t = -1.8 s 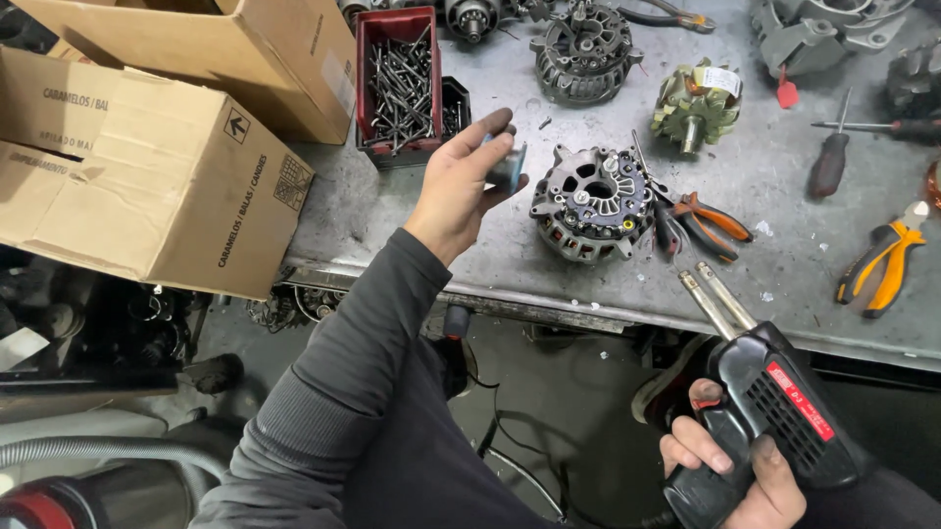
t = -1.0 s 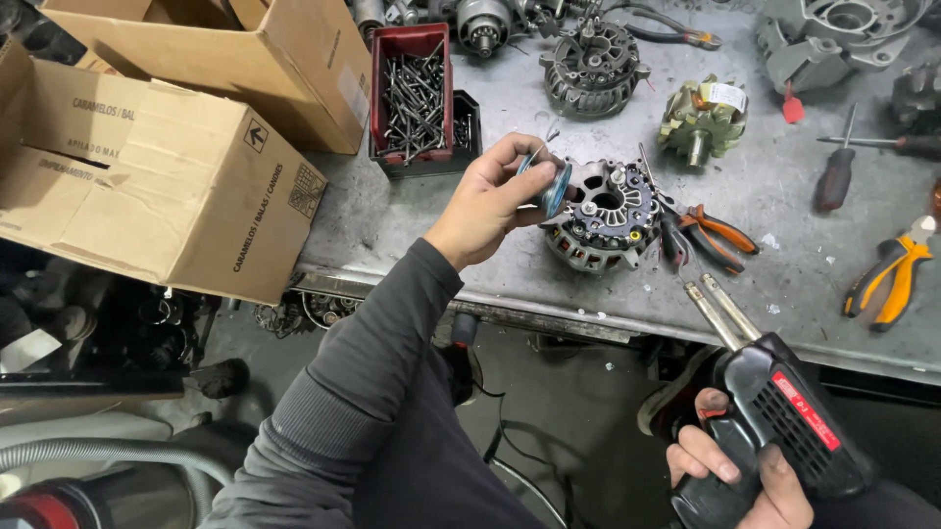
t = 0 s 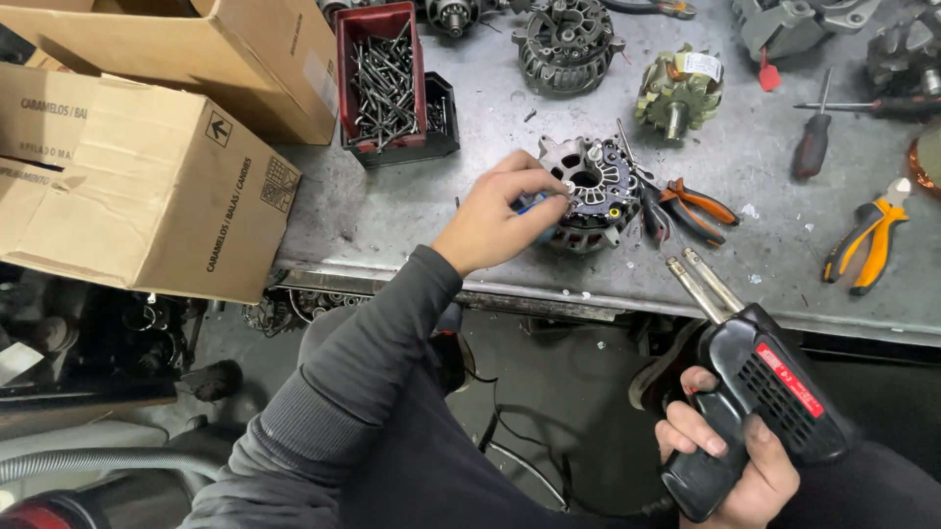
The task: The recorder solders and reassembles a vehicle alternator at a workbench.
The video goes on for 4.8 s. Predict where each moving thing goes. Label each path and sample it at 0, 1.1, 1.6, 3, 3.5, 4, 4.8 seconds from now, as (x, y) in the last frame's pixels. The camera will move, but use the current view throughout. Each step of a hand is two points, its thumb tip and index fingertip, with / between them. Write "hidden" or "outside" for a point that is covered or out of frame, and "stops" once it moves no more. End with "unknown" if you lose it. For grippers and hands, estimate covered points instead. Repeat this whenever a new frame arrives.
black soldering gun with red label: (765, 385) (731, 388) (738, 388) stops
left hand: (560, 208)/(562, 198) (571, 241)/(564, 225) (577, 241)/(567, 226) (578, 242)/(570, 225) stops
right hand: (760, 429)/(729, 369) (698, 429)/(684, 365) (703, 429)/(689, 367) (710, 427)/(694, 375) stops

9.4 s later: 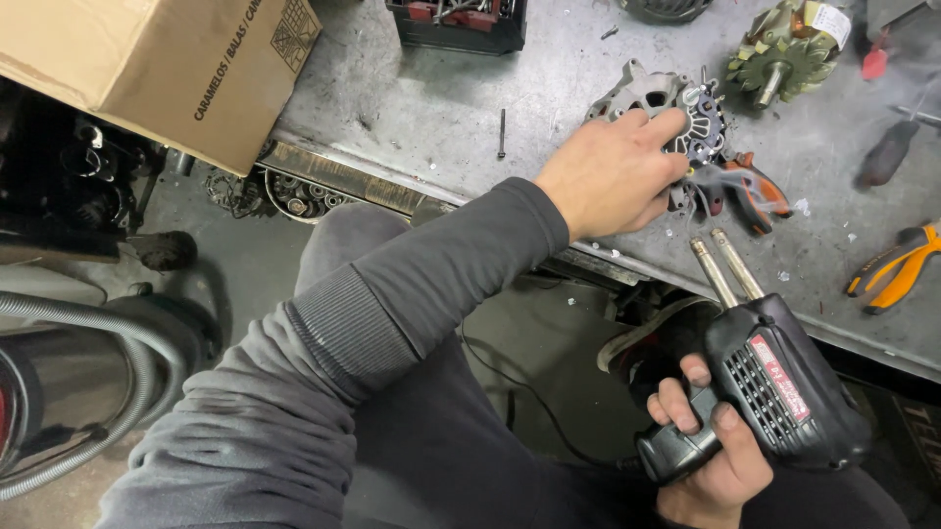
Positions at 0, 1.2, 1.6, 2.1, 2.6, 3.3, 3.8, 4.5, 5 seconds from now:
blue solder wire spool: hidden (649, 148) (640, 160) (644, 171) (642, 178) (644, 177) (650, 176) stops
left hand: (660, 196)/(661, 176) (684, 98)/(681, 126) (661, 114)/(671, 134) (653, 180)/(671, 152) (649, 194)/(675, 164) (648, 193)/(671, 163) (654, 194)/(675, 162) (657, 196)/(672, 166) (656, 187)/(674, 157)
right hand: (725, 416)/(718, 363) (718, 416)/(715, 367) (720, 419)/(712, 355) (722, 420)/(713, 355) (722, 422)/(716, 361) (722, 422)/(717, 364) (728, 424)/(721, 364) (729, 424)/(724, 364) (742, 435)/(735, 369)

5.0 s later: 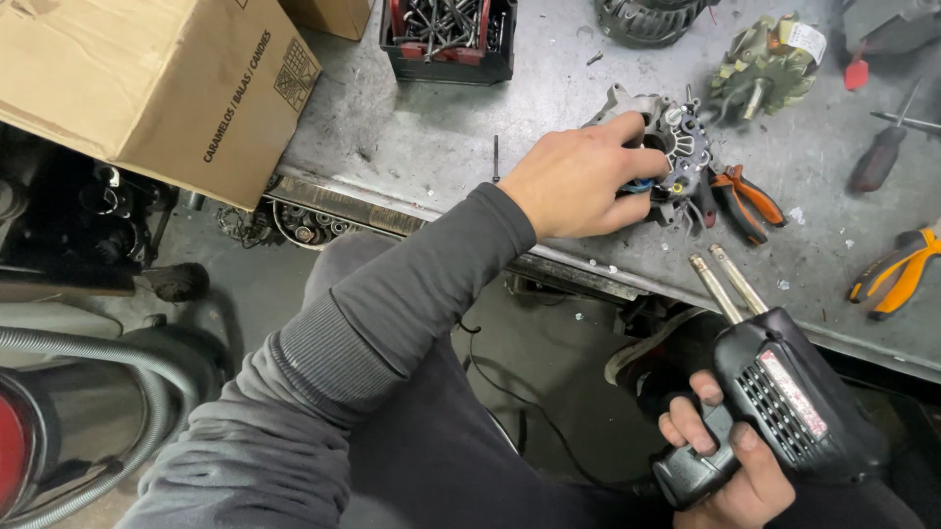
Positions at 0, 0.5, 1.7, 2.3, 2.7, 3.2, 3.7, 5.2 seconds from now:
blue solder wire spool: (637, 187) (641, 193) (647, 192) (647, 188) (590, 90) (503, 102) (533, 105) (592, 173)
black soldering gun with red label: (776, 400) (769, 397) (774, 393) (773, 390) (806, 407) (794, 400) (827, 421) (791, 407)
left hand: (642, 201)/(658, 172) (645, 212)/(659, 179) (651, 213)/(659, 182) (652, 209)/(661, 177) (604, 99)/(607, 67) (508, 121)/(499, 84) (546, 81)/(547, 79) (611, 135)/(606, 129)
right hand: (746, 443)/(735, 377) (738, 436)/(728, 374) (740, 434)/(729, 373) (743, 432)/(727, 370) (781, 453)/(742, 391) (774, 444)/(730, 392) (808, 463)/(755, 391) (768, 455)/(755, 364)

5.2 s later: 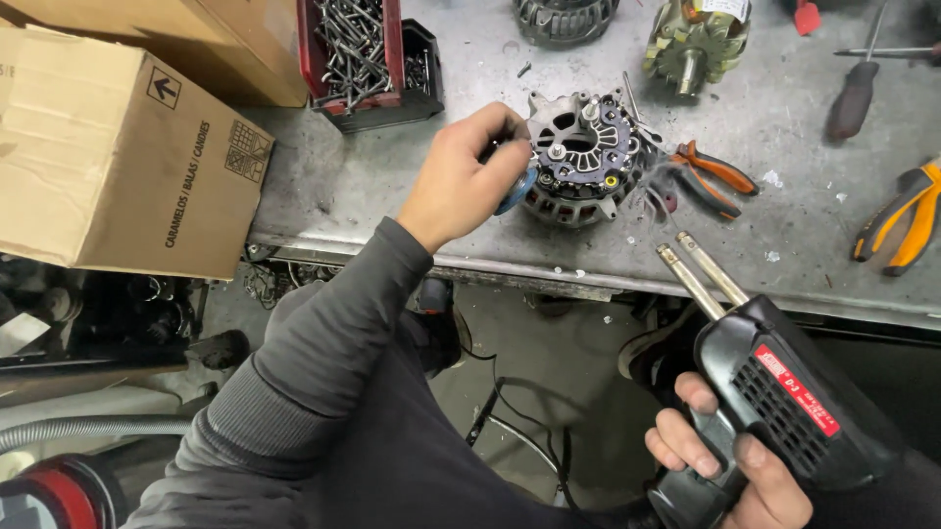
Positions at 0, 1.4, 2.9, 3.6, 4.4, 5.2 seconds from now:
blue solder wire spool: (515, 187) (539, 187) (543, 186) (547, 188) stops
black soldering gun with red label: (773, 398) (743, 391) (741, 391) (742, 388) (745, 392) (748, 395)
left hand: (521, 147)/(519, 141) (559, 187)/(552, 177) (561, 186)/(552, 177) (565, 187)/(556, 179) (570, 188)/(559, 178) (572, 190)/(563, 179)
right hand: (753, 457)/(731, 355) (707, 437)/(711, 360) (706, 437)/(708, 357) (706, 431)/(708, 363) (707, 436)/(713, 348) (711, 440)/(715, 352)

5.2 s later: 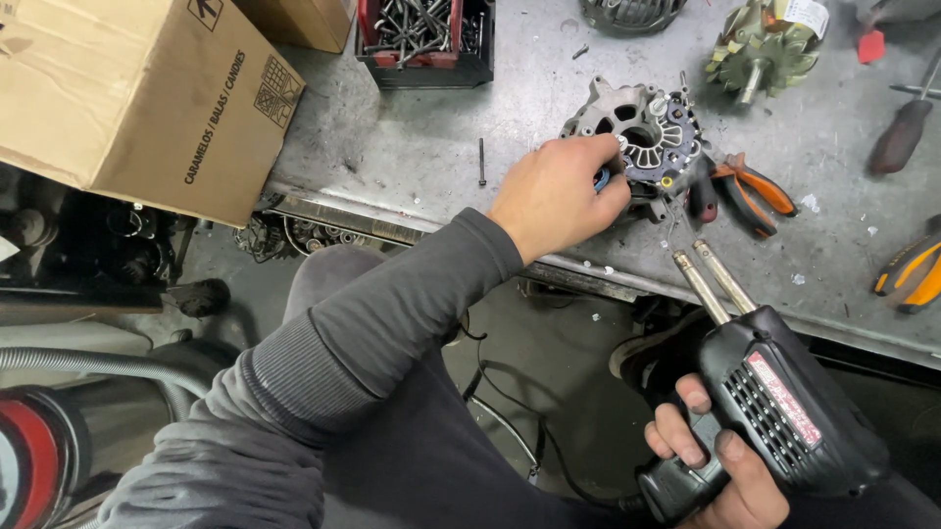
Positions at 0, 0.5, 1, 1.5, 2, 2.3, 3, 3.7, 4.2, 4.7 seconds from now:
blue solder wire spool: (603, 179) (603, 179) (603, 176) (601, 170) (604, 172) (522, 85) (437, 163) (413, 161) (412, 150) (412, 150)
black soldering gun with red label: (770, 406) (775, 409) (771, 401) (775, 402) (775, 403) (805, 416) outside outside hidden hidden
left hand: (624, 181)/(614, 168) (624, 181)/(612, 166) (626, 179)/(611, 166) (625, 172)/(612, 161) (626, 175)/(616, 160) (540, 84)/(517, 76) (441, 132)/(429, 122) (418, 143)/(394, 127) (533, 120)/(490, 105) (585, 107)/(574, 116)
right hand: (729, 445)/(740, 361) (732, 447)/(737, 363) (726, 439)/(730, 361) (735, 446)/(734, 359) (736, 448)/(725, 374) (773, 460)/(737, 376) outside outside outside (617, 223)/(705, 135)

